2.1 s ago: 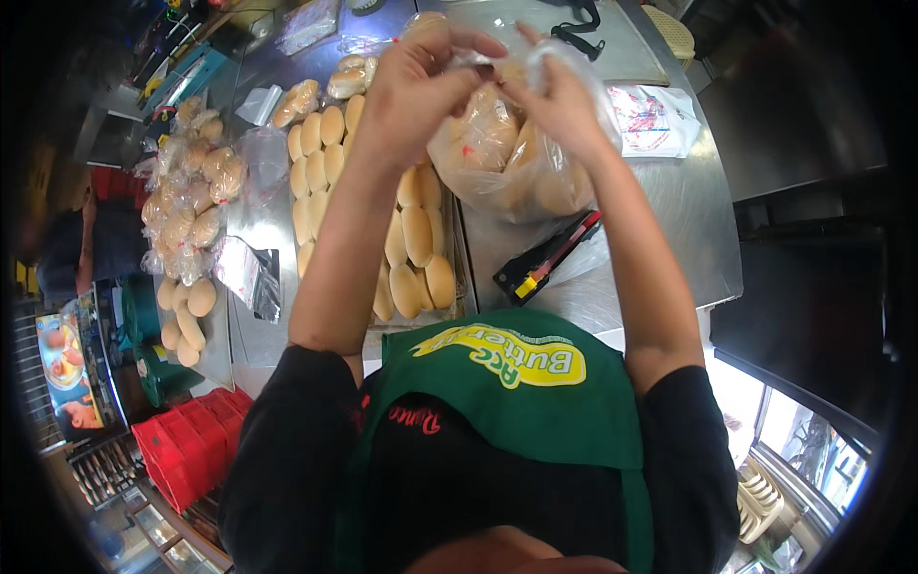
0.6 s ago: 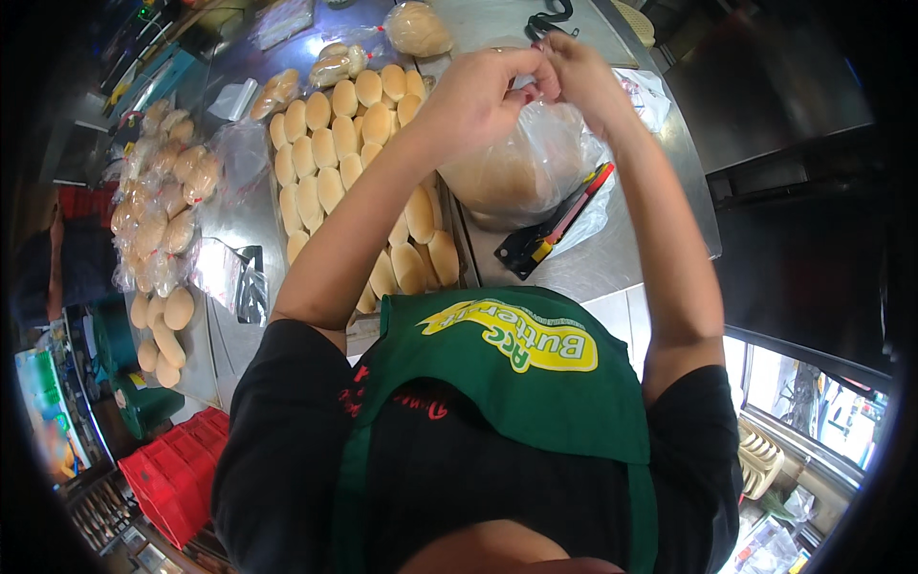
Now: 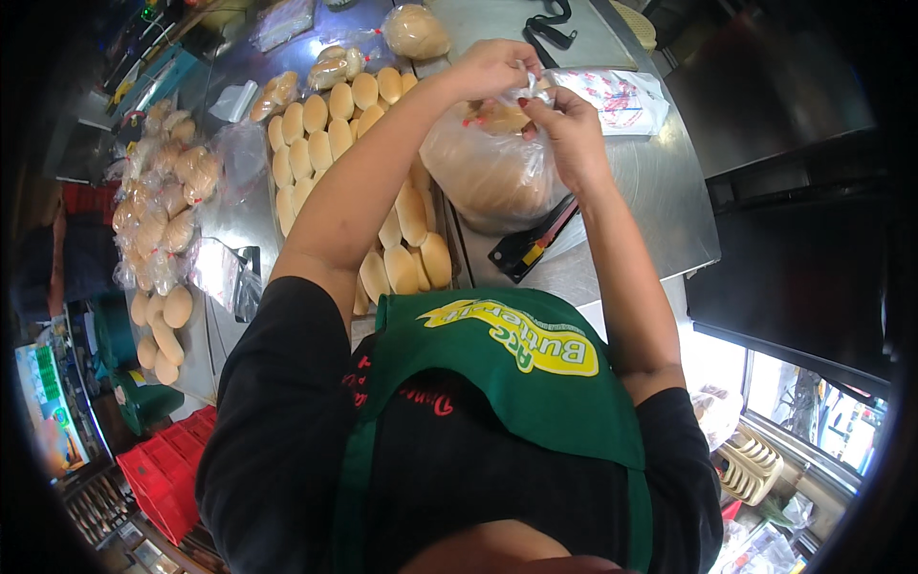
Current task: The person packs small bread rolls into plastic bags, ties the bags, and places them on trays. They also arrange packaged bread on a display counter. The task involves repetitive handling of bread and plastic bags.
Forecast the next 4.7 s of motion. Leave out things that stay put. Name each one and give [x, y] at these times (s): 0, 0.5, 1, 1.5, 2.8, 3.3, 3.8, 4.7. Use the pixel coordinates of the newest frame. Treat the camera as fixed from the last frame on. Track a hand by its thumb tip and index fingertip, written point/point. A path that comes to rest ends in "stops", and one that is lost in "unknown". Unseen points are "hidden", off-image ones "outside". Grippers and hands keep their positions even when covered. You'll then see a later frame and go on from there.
plastic carrier bag filled with wrapped bread: [495, 165] [484, 154] [494, 150] [491, 144] [483, 152] [483, 147] [496, 153] [196, 347]
left hand: [526, 80]/[525, 80] [491, 72]/[492, 60] [509, 88]/[503, 93] [450, 98]/[440, 108] [505, 112]/[511, 87] [528, 127]/[525, 119] [526, 117]/[524, 107] [163, 332]/[153, 315]
right hand: [526, 97]/[523, 95] [513, 96]/[516, 95] [519, 86]/[518, 84] [555, 92]/[550, 99] [526, 109]/[529, 107] [545, 118]/[538, 110] [563, 125]/[562, 134] [476, 126]/[471, 117]

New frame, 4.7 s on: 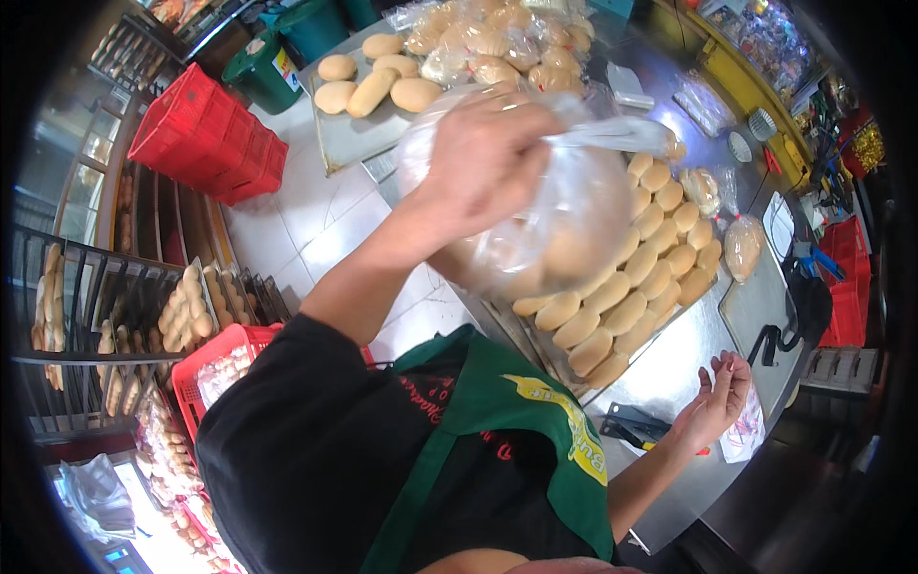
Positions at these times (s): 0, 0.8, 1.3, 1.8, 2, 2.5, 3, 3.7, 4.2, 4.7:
plastic carrier bag filled with wrapped bread: [524, 201] [548, 86] [618, 54] [633, 58] stops
metal baking tray with six large buns: [373, 98] [373, 98] [373, 98] [373, 98] [373, 98] [384, 112] [341, 117] [311, 70] [294, 46] [297, 25]
left hand: [526, 148]/[551, 134] [524, 21]/[531, 13] outside [597, 48]/[610, 31] [430, 13]/outside [332, 161]/[331, 166] [287, 153]/[291, 154] [263, 105]/[267, 109] [253, 75]/[257, 82] [264, 50]/[268, 55]
right hand: [729, 369]/[731, 360] [672, 285]/[668, 284] [586, 338]/[585, 335] [595, 274]/[593, 277] [576, 251]/[575, 250] [423, 157]/[425, 153] [389, 124]/[404, 126] [351, 60]/[360, 72] [334, 31]/[337, 41] [332, 9]/[336, 22]

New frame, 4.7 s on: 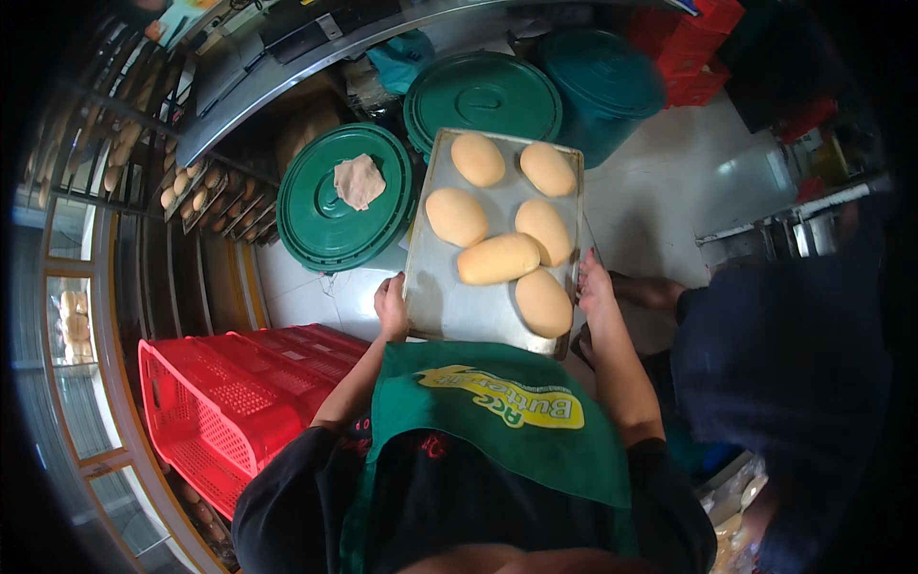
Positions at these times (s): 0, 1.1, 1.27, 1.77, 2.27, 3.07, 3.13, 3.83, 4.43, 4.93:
metal baking tray with six large buns: [495, 241] [487, 106] stops
left hand: [397, 276]/[405, 280] [489, 137]/[501, 98] [481, 131]/[492, 98] [506, 191]/[522, 160] [523, 415]/[529, 405] outside outside outside outside outside
right hand: [587, 244]/[573, 260] [561, 210]/[574, 206] [557, 258]/[566, 264] [430, 409]/[429, 413] [363, 458]/[361, 450] [399, 557]/[399, 551] [403, 564]/[403, 558] outside outside outside

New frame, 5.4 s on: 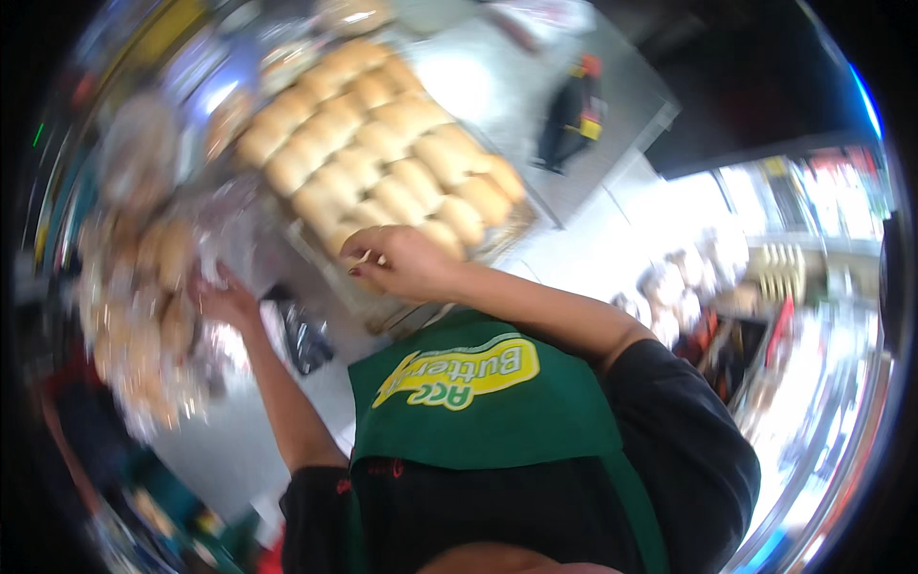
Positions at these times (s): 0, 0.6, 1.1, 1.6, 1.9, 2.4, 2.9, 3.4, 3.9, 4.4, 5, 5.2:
white plastic carrier bag: hidden hidden hidden hidden hidden hidden [827, 324] [788, 279] [783, 249] [785, 268] [796, 275] [800, 275]
white plastic carrier bag: hidden hidden hidden hidden hidden hidden hidden hidden hidden [828, 357] [811, 295] [811, 285]
left hand: [228, 268]/[210, 266] [511, 131]/[498, 93] [717, 181]/[728, 166] [769, 209]/[772, 209] [772, 234]/[773, 234] [781, 292]/[783, 296] [783, 255]/[791, 256] [787, 269]/[786, 271] [782, 253]/[781, 254] [782, 265]/[782, 264] [795, 274]/[797, 275] [800, 279]/[800, 278]
right hand: [364, 267]/[352, 254] [699, 252]/[684, 263] [772, 273]/[769, 272] [842, 271]/[846, 260] [821, 288]/[822, 286] [823, 333]/[822, 339] [813, 308]/[812, 309] [831, 343]/[832, 352] [827, 353]/[826, 356] [825, 355]/[822, 360] [809, 281]/[807, 283] [812, 285]/[811, 289]

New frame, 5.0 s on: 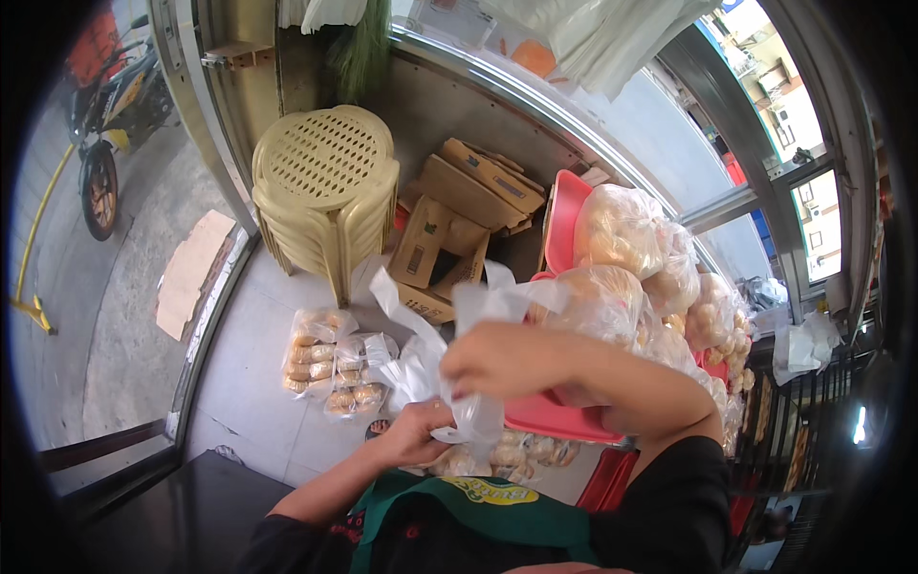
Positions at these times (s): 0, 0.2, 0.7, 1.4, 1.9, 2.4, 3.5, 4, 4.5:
white plastic carrier bag: [413, 359] [421, 371] [365, 343] [482, 372] [593, 554] [613, 573] outside outside outside
white plastic carrier bag: [495, 309] [464, 339] [415, 349] [482, 402] [583, 569] outside outside outside outside
white plastic carrier bag: hidden hidden [631, 60] [574, 394] outside outside outside outside outside
left hand: [450, 433]/[453, 425] [443, 376]/[432, 362] [410, 390]/[406, 385] [508, 462]/[518, 452] outside outside outside outside outside
right hand: [468, 385]/[467, 377] [464, 329]/[471, 319] [622, 86]/[636, 95] [561, 496]/[560, 494] outside outside outside outside outside

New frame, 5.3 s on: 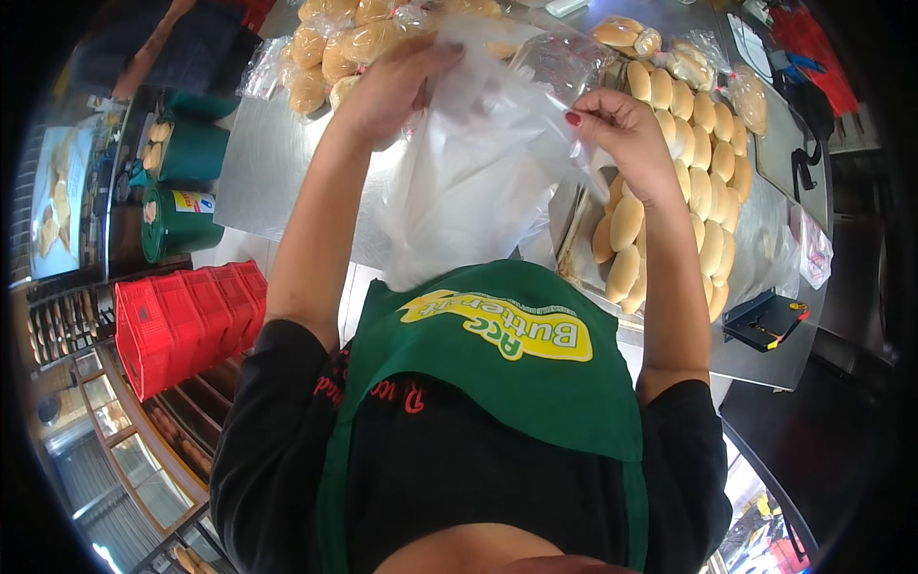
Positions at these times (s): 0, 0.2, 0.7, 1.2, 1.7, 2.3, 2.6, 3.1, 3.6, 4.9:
white plastic carrier bag: [480, 165] [490, 146] [569, 145] [562, 150] [565, 148] [493, 128] [471, 141] [488, 140] [469, 156] [465, 137]
pale bread loaf in clear wrapper: [344, 93] [344, 93] [344, 93] [344, 93] [344, 93] [344, 93] [344, 93] [344, 93] [386, 103] [500, 153]
left hand: [457, 55]/[468, 52] [516, 29]/[514, 16] [580, 189]/[576, 136] [579, 207]/[560, 166] [541, 157]/[542, 159] [394, 63]/[397, 64] [448, 144]/[453, 116] [370, 118]/[373, 99] [384, 110]/[365, 94] [465, 151]/[470, 139]
right hand: [569, 127]/[564, 104] [566, 145]/[554, 129] [594, 172]/[586, 159] [595, 174]/[591, 172] [578, 178]/[581, 186] [597, 206]/[609, 203] [479, 141]/[508, 66] [607, 171]/[614, 147] [551, 186]/[544, 142] [533, 136]/[569, 87]

